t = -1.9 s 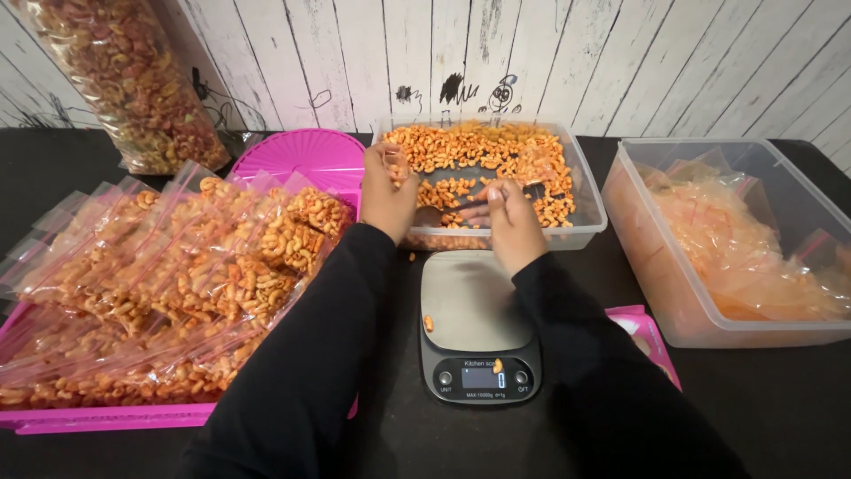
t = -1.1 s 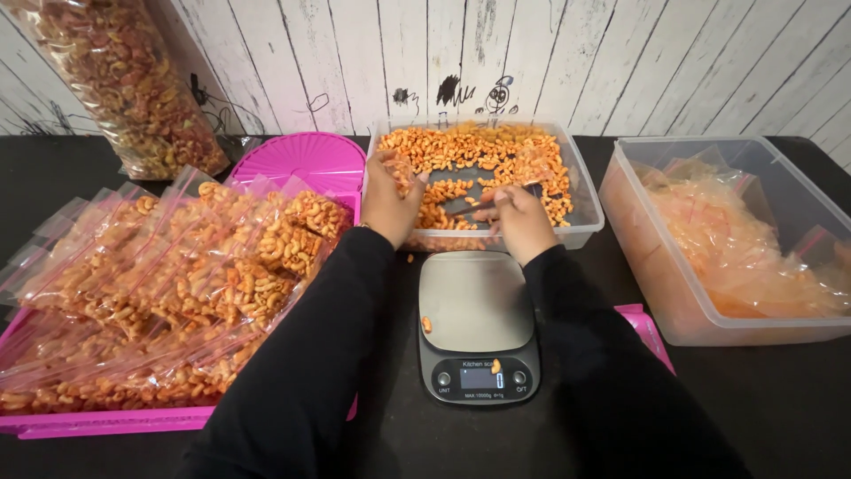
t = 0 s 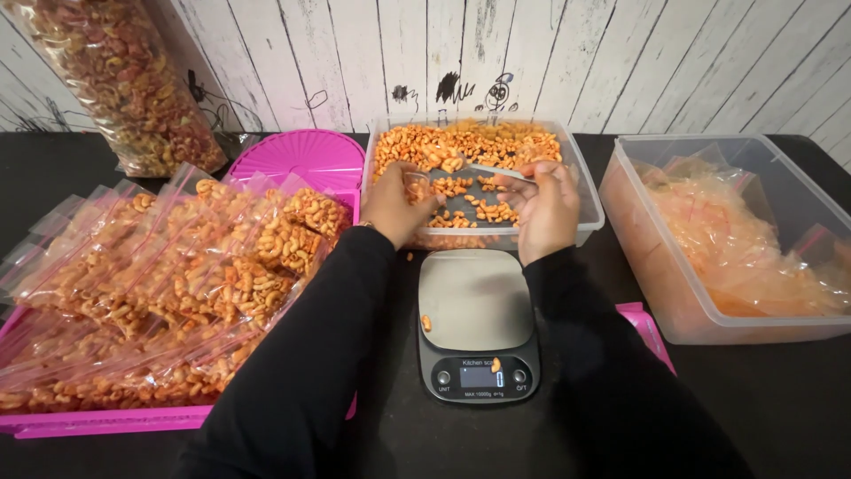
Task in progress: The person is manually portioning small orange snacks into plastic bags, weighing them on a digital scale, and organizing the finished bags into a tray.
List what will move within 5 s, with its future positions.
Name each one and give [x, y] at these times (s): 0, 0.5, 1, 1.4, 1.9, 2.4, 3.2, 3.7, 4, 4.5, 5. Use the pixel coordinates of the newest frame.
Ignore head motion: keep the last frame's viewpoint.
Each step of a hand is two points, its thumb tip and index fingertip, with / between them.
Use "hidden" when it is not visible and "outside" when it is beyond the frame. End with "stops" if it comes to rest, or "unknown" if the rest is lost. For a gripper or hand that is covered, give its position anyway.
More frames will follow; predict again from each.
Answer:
metal spoon: [484, 169] [464, 175] [474, 171] [485, 169] [476, 183] [475, 184] [463, 188] [471, 186] [469, 183] [484, 168] [488, 163]
small clear zip bag of snacks: [416, 188] [422, 188] [423, 195] [424, 190] [431, 203] [431, 207] [433, 201] [429, 201] [429, 200] [434, 195] [427, 190]
left hand: [438, 205]/[412, 169] [447, 210]/[417, 173] [440, 217]/[415, 168] [445, 201]/[424, 162] [438, 218]/[431, 201] [441, 220]/[432, 202] [424, 210]/[425, 188] [440, 214]/[436, 190] [441, 221]/[418, 205] [444, 220]/[434, 172] [437, 205]/[432, 184]
right hand: [542, 171]/[538, 172] [512, 180]/[500, 186] [526, 178]/[514, 179] [542, 166]/[539, 169] [531, 169]/[524, 171] [520, 167]/[511, 173] [507, 173]/[498, 181] [519, 164]/[509, 175] [511, 166]/[499, 176] [549, 147]/[539, 160] [568, 146]/[553, 161]

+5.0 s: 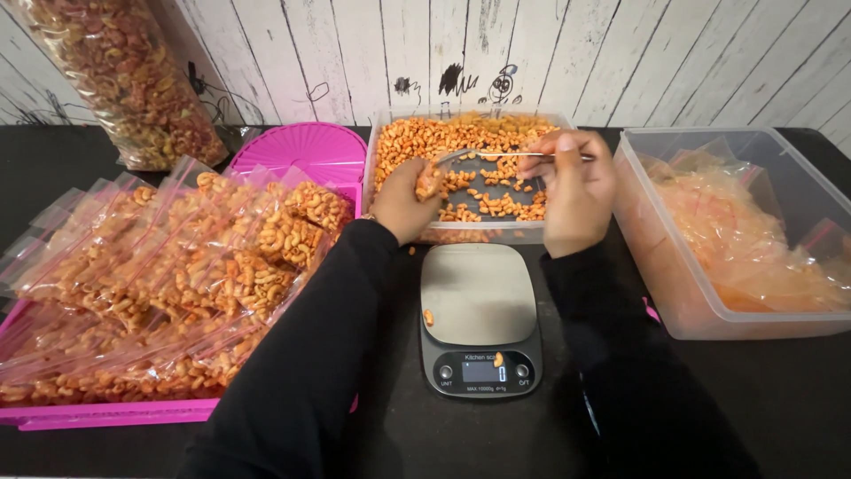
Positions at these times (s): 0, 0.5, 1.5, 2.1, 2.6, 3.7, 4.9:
metal spoon: [489, 154] [504, 143] [479, 171] [493, 170] [512, 178] [511, 187] [511, 187]
small clear zip bag of snacks: [428, 182] [424, 173] [435, 191] [429, 192] [429, 194] [470, 204] [480, 254]
left hand: [438, 198]/[433, 176] [431, 181]/[424, 156] [443, 207]/[428, 199] [429, 209]/[426, 183] [430, 189]/[422, 181] [468, 197]/[466, 186] [460, 222]/[446, 221]
right hand: [571, 136]/[555, 152] [574, 136]/[554, 148] [546, 146]/[530, 158] [539, 152]/[533, 159] [529, 184]/[524, 173] [482, 201]/[483, 197] [502, 226]/[495, 213]

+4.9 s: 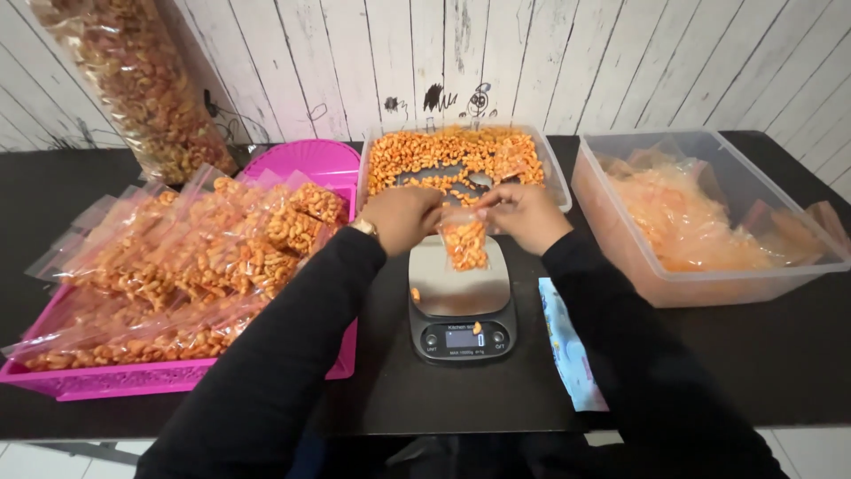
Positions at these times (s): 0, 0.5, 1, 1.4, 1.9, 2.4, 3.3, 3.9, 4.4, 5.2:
small clear zip bag of snacks: [463, 239] [457, 263] [459, 268] [459, 268] [461, 263] [426, 240] [298, 262] hidden hidden hidden
left hand: [444, 211]/[432, 212] [435, 240]/[434, 237] [422, 227]/[423, 214] [429, 237]/[431, 224] [445, 234]/[446, 231] [423, 221]/[420, 216] [289, 248]/[282, 244] [338, 208]/[331, 205] [549, 210]/[540, 204] [625, 237]/[631, 227]
right hand: [479, 213]/[474, 203] [472, 243]/[468, 236] [513, 209]/[510, 196] [512, 209]/[507, 199] [494, 222]/[489, 209] [435, 226]/[435, 222] [301, 287]/[297, 256] [413, 210]/[410, 194] [661, 181]/[663, 174] [640, 238]/[636, 228]

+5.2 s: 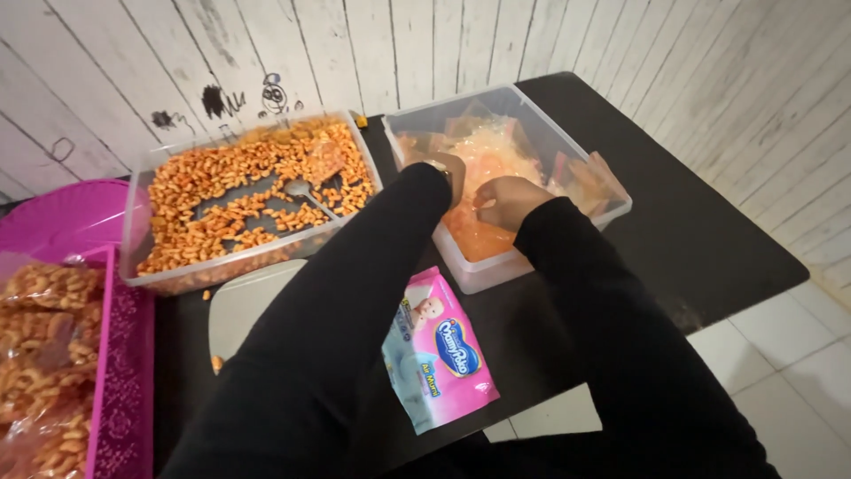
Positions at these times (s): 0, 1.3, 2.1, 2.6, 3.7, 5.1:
small clear zip bag: hidden hidden [460, 188] [443, 143] [231, 201] [240, 202]
left hand: [467, 213]/[474, 199] [502, 199]/[502, 206] [454, 180]/[456, 185] [417, 155]/[415, 135] [231, 217]/[213, 214] [201, 216]/[201, 179]
right hand: [478, 213]/[475, 202] [521, 147]/[514, 147] [476, 238]/[471, 204] [488, 152]/[487, 142] [247, 205]/[234, 189] [262, 210]/[264, 182]

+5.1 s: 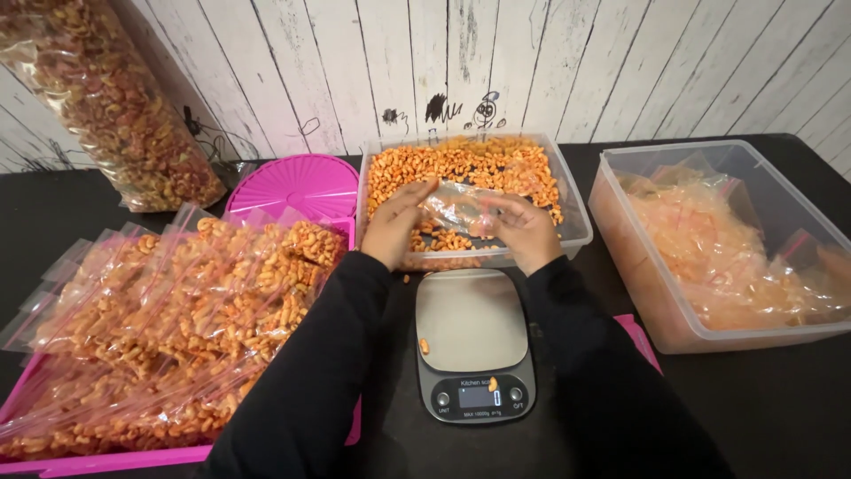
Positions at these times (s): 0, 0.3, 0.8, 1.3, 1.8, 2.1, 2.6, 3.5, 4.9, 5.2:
metal spoon: [497, 209] [497, 209] [497, 209] [497, 209] [497, 209] [497, 209] [509, 214] [515, 199] [515, 199] [487, 210]
small clear zip bag: [461, 209] [458, 208] [457, 207] [460, 211] [459, 234] [444, 219] [422, 205] [415, 202] stops
left hand: [426, 214]/[436, 182] [420, 225]/[432, 181] [424, 225]/[430, 177] [423, 232]/[436, 184] [465, 254]/[470, 200] [451, 235]/[445, 199] [440, 222]/[419, 177] [437, 217]/[408, 178] stops
right hand: [479, 221]/[485, 196] [481, 222]/[485, 196] [484, 219]/[487, 192] [484, 220]/[488, 197] [466, 239]/[464, 213] [492, 207]/[492, 204] [505, 232]/[527, 251] [515, 221]/[538, 216] [543, 174]/[539, 183] [499, 202]/[492, 204]

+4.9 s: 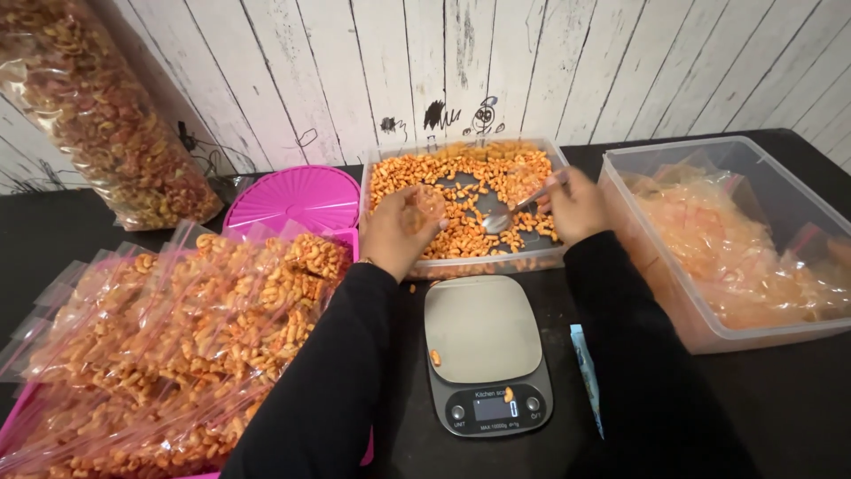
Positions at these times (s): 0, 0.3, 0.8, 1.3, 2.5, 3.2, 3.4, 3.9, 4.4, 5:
metal spoon: [521, 205] [494, 217] [491, 201] [477, 187] [469, 221] [472, 212] [482, 196] [462, 188] [478, 178] [519, 219]
small clear zip bag: [424, 209] [423, 210] [421, 207] [429, 215] [408, 200] [397, 197] [413, 207] [419, 209] [406, 203] [383, 191]
left hand: [445, 230]/[416, 191] [444, 223]/[415, 191] [446, 221]/[411, 188] [450, 226]/[417, 196] [434, 207]/[394, 175] [426, 198]/[382, 173] [436, 216]/[393, 187] [441, 219]/[404, 190] [434, 209]/[398, 184] [405, 190]/[360, 168]
right hand: [551, 179]/[547, 188] [507, 208]/[501, 211] [535, 186]/[531, 187] [505, 182]/[502, 176] [494, 213]/[484, 209] [514, 200]/[504, 199] [526, 191]/[517, 189] [498, 190]/[487, 185] [512, 182]/[499, 175] [542, 175]/[544, 189]

